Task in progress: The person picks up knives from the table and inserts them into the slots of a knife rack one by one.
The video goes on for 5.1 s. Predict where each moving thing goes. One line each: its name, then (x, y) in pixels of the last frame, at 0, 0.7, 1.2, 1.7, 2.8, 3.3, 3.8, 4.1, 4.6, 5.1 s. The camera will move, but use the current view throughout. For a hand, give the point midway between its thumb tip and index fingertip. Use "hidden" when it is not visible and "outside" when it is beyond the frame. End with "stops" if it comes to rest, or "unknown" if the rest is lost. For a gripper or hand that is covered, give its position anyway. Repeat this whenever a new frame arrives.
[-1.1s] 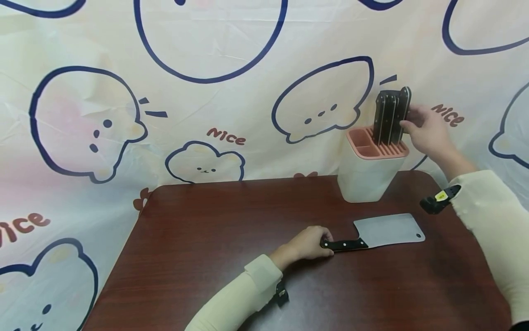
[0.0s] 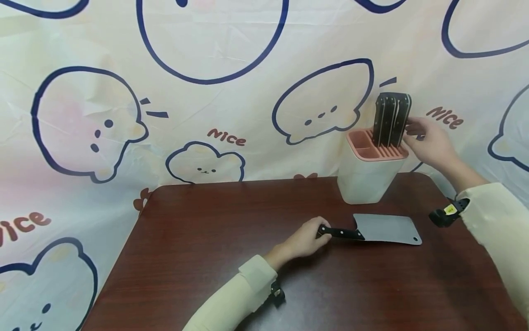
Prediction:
black-handled steel cleaver: (374, 230) (358, 220) (338, 211) (320, 197) (307, 188) (308, 191) (319, 198) (338, 199) (383, 197) (414, 182)
left hand: (325, 233) (317, 207) (309, 190) (298, 171) (301, 141) (306, 141) (313, 139) (315, 139) (321, 143) (335, 141)
right hand: (400, 124) (407, 129) (387, 143) (354, 158) (302, 170) (303, 168) (314, 171) (337, 170) (391, 170) (428, 153)

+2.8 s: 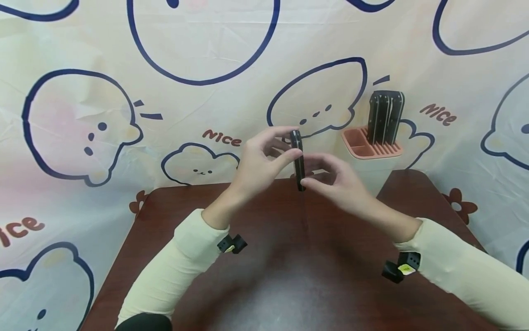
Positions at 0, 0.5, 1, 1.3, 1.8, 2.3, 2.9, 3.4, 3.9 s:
black-handled steel cleaver: (302, 188) (303, 190) (314, 197) (332, 198) (377, 195) (408, 179) (432, 147) hidden hidden
left hand: (294, 140) (300, 140) (307, 138) (309, 138) (316, 142) (330, 140) (345, 145) stops
right hand: (296, 169) (298, 167) (309, 170) (332, 168) (385, 167) (421, 150) (453, 109) unknown

